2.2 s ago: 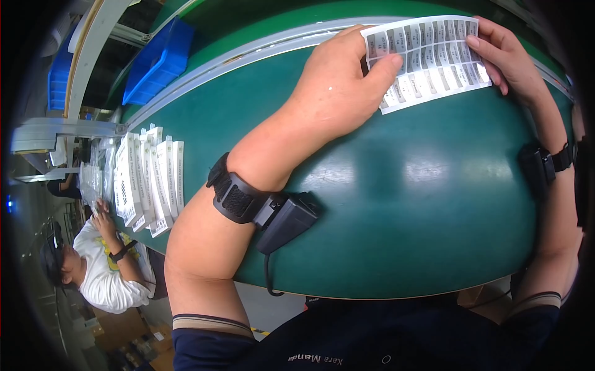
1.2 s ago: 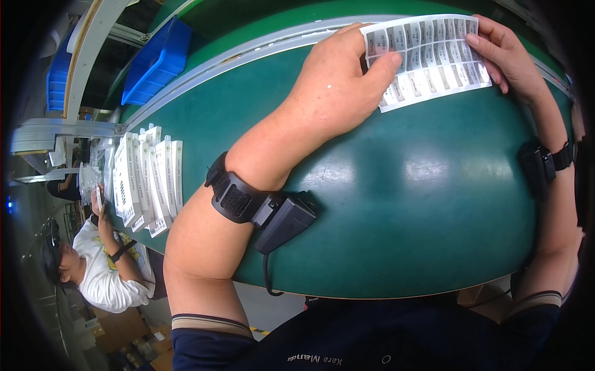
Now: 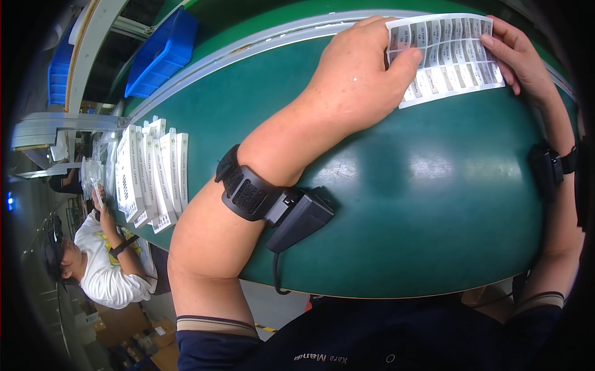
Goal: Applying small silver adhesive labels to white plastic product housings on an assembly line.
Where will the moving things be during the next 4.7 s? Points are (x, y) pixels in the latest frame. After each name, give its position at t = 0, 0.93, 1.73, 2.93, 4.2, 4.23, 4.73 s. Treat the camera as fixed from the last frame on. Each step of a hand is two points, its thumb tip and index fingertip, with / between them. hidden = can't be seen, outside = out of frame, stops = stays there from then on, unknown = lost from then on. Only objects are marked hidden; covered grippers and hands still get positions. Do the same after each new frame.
left hand: (415, 56)/(404, 50) (421, 59)/(420, 38) (418, 60)/(417, 39) (415, 58)/(413, 42) (420, 57)/(418, 40) (420, 57)/(418, 40) (419, 58)/(412, 40)

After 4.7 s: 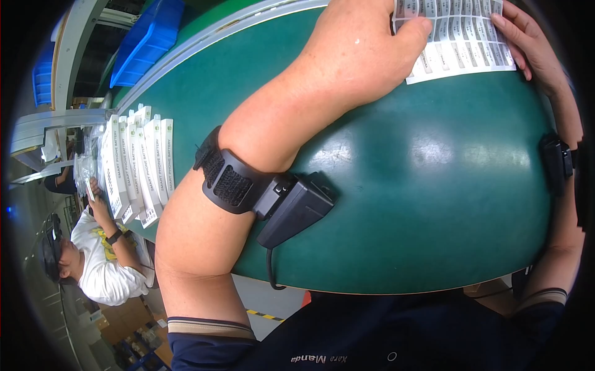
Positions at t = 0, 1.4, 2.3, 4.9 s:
sheet of silver labels: (456, 30) (457, 30) (458, 30) (450, 57)
left hand: (430, 30)/(420, 12) (433, 31)/(422, 11) (433, 26)/(426, 11) (432, 38)/(429, 32)

